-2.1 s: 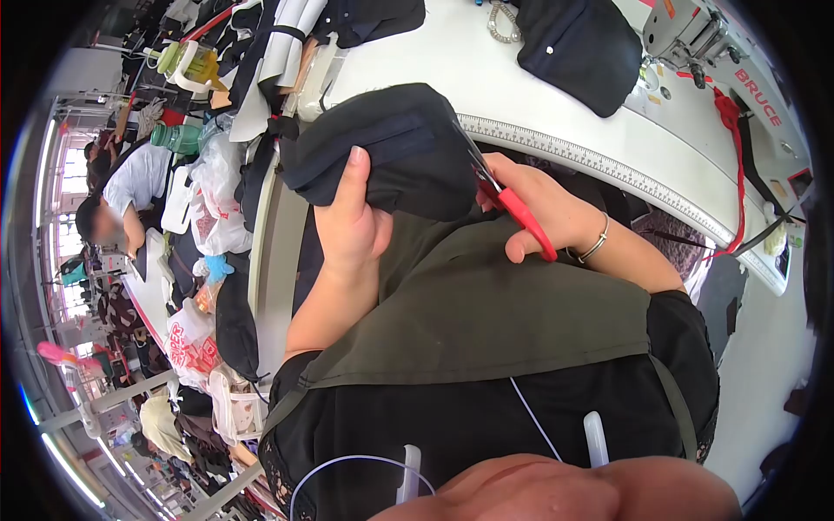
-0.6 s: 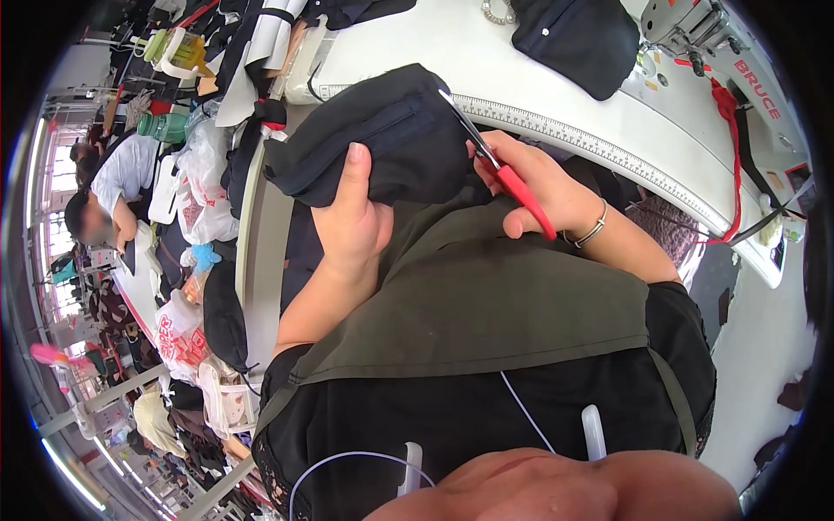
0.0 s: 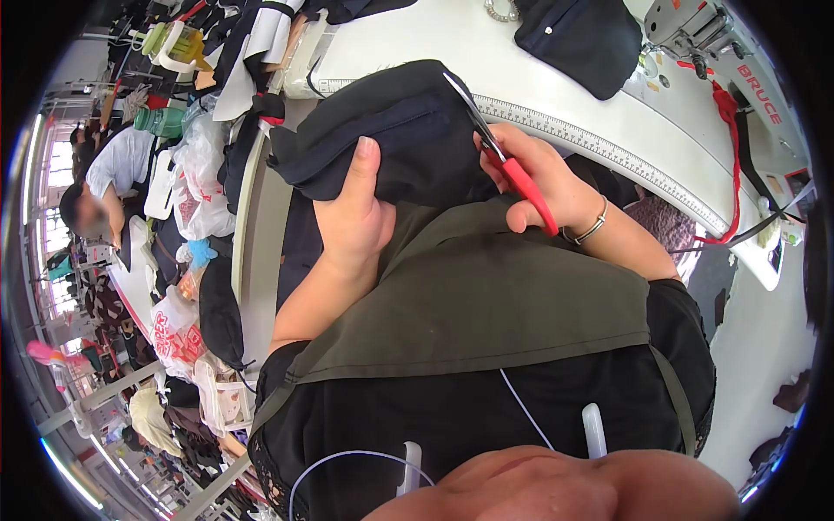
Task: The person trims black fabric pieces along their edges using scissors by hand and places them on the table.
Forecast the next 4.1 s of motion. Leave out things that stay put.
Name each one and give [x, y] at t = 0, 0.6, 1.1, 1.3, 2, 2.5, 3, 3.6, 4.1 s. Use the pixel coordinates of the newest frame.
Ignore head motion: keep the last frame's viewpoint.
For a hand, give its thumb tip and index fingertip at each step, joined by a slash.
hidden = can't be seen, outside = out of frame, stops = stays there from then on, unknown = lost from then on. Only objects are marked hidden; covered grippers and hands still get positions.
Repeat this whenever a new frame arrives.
black fabric piece with zipper: [387, 134] [394, 138] [397, 134] [396, 135] [366, 134] [374, 146] [361, 142] [341, 143] [360, 148]
left hand: [367, 142]/[358, 104] [370, 137]/[366, 101] [378, 136]/[372, 99] [377, 137]/[371, 100] [348, 131]/[332, 101] [364, 142]/[353, 108] [356, 137]/[340, 104] [334, 138]/[325, 103] [360, 150]/[353, 113]
right hand: [525, 243]/[478, 148] [533, 234]/[477, 148] [523, 232]/[476, 144] [532, 234]/[478, 146] [526, 239]/[474, 159] [523, 244]/[468, 158] [524, 242]/[475, 164] [521, 245]/[479, 172] [524, 255]/[472, 172]

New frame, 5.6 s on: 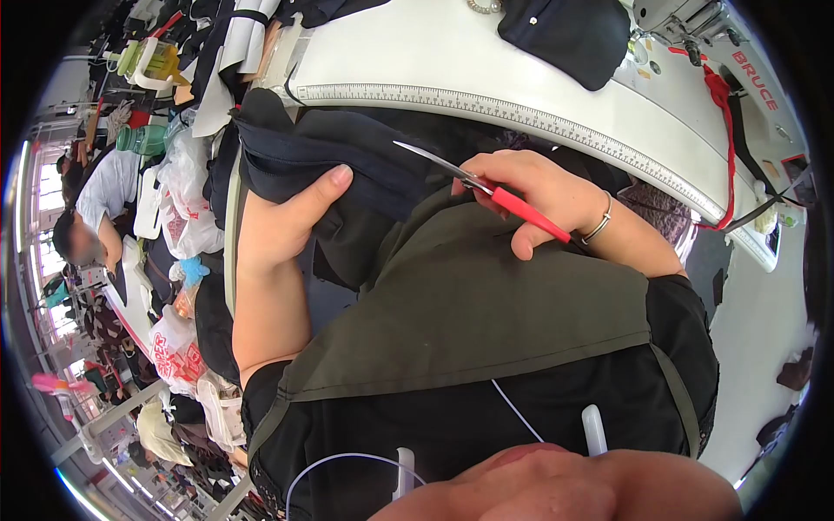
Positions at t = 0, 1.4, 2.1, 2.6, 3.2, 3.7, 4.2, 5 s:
red-handled scissors: [490, 191] [500, 178] [487, 175] [504, 121] [493, 97] [532, 90] [504, 106] [482, 128]
black fabric piece with zipper: [349, 176] [375, 162] [376, 165] [384, 134] [402, 171] [408, 145] [418, 155] [384, 155]
left hand: [343, 176]/[341, 134] [369, 167]/[366, 124] [390, 177]/[394, 139] [332, 148]/[334, 103] [355, 139]/[382, 121] [332, 149]/[340, 110] [438, 167]/[430, 118] [393, 137]/[390, 109]
right hand: [532, 280]/[466, 188] [536, 260]/[475, 173] [526, 248]/[463, 170] [468, 168]/[460, 113] [449, 157]/[448, 88] [478, 117]/[496, 66] [457, 132]/[473, 80] [442, 171]/[443, 114]

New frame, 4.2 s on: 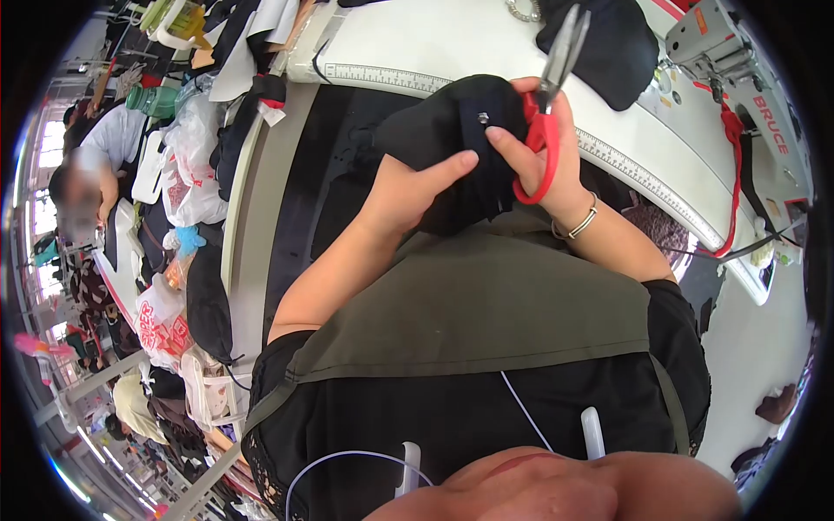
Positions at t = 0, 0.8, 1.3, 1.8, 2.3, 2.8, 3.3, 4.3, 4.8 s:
red-handled scissors: [543, 112] [520, 130] [538, 108] [528, 96] [509, 94] [501, 169] [500, 172] [507, 171] [512, 170]
black fabric piece with zipper: [453, 146] [422, 140] [448, 151] [468, 158] [455, 166] [393, 141] [405, 136] [424, 146] [430, 150]
left hand: [473, 160]/[470, 112] [437, 124]/[436, 96] [460, 137]/[453, 111] [468, 147]/[456, 124] [465, 155]/[458, 136] [405, 112]/[390, 79] [413, 111]/[402, 97] [439, 133]/[426, 111] [446, 140]/[432, 112]
right hand: [495, 130]/[517, 83] [475, 165]/[485, 110] [486, 137]/[502, 76] [483, 130]/[496, 66] [470, 126]/[478, 68] [528, 223]/[465, 158] [516, 248]/[470, 155] [512, 248]/[477, 158] [518, 245]/[485, 157]

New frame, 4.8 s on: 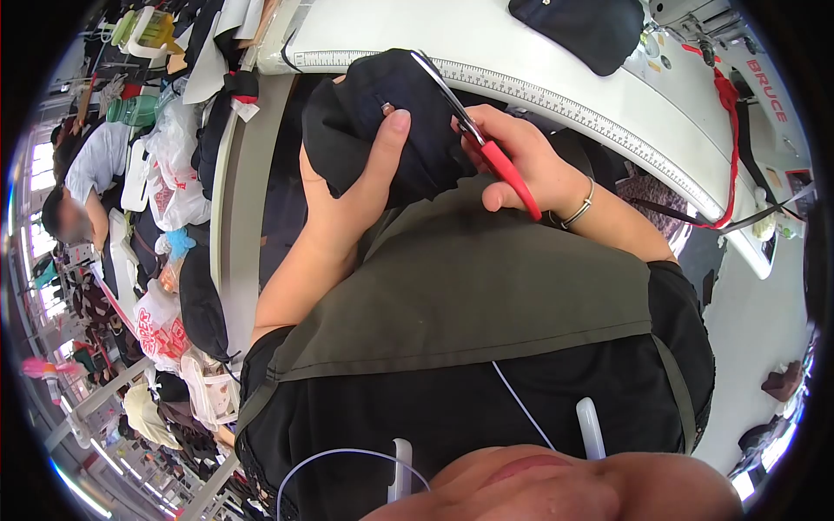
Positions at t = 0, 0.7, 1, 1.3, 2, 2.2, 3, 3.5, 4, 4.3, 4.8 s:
red-handled scissors: [483, 141] [486, 140] [486, 140] [487, 141] [488, 146] [489, 150] [489, 153] [491, 159] [487, 160] [495, 160] [495, 158]
black fabric piece with zipper: [388, 128] [395, 134] [396, 135] [388, 137] [359, 139] [355, 142] [372, 156] [351, 166] [375, 167] [372, 167] [391, 173]
left hand: [404, 115]/[386, 87] [413, 123]/[395, 98] [416, 127]/[393, 97] [405, 123]/[382, 92] [372, 115]/[357, 97] [369, 122]/[359, 98] [391, 147]/[383, 105] [370, 157]/[360, 103] [396, 168]/[385, 116] [394, 171]/[386, 122] [414, 176]/[411, 133]
right hand: [492, 221]/[456, 130] [500, 221]/[454, 126] [500, 221]/[453, 127] [498, 221]/[461, 132] [501, 222]/[467, 142] [519, 226]/[459, 151] [521, 232]/[458, 152] [513, 243]/[467, 153] [513, 248]/[461, 154] [513, 241]/[470, 151] [512, 246]/[469, 148]

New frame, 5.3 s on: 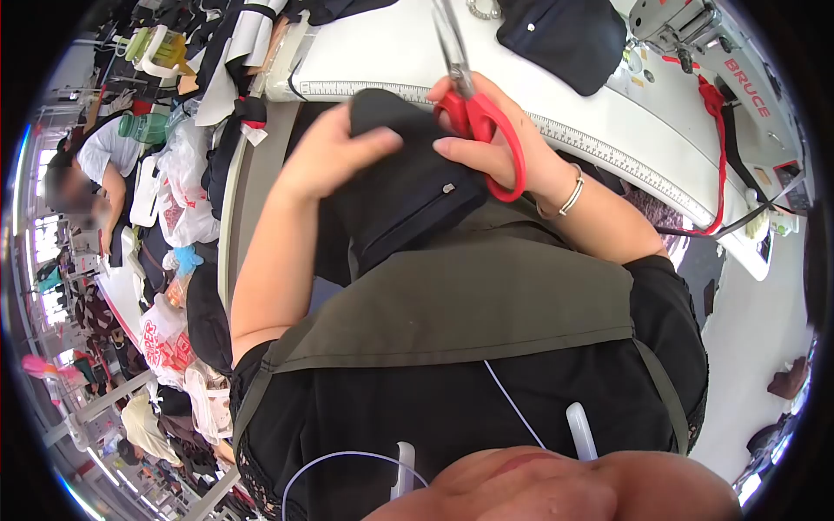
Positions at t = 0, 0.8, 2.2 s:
red-handled scissors: [469, 99] [484, 132] [497, 127]
black fabric piece with zipper: [407, 180] [390, 139] [420, 170]
left hand: [395, 134]/[395, 110] [408, 141]/[415, 117] [427, 158]/[423, 136]
right hand: [445, 152]/[435, 101] [452, 171]/[456, 123] [463, 160]/[464, 111]

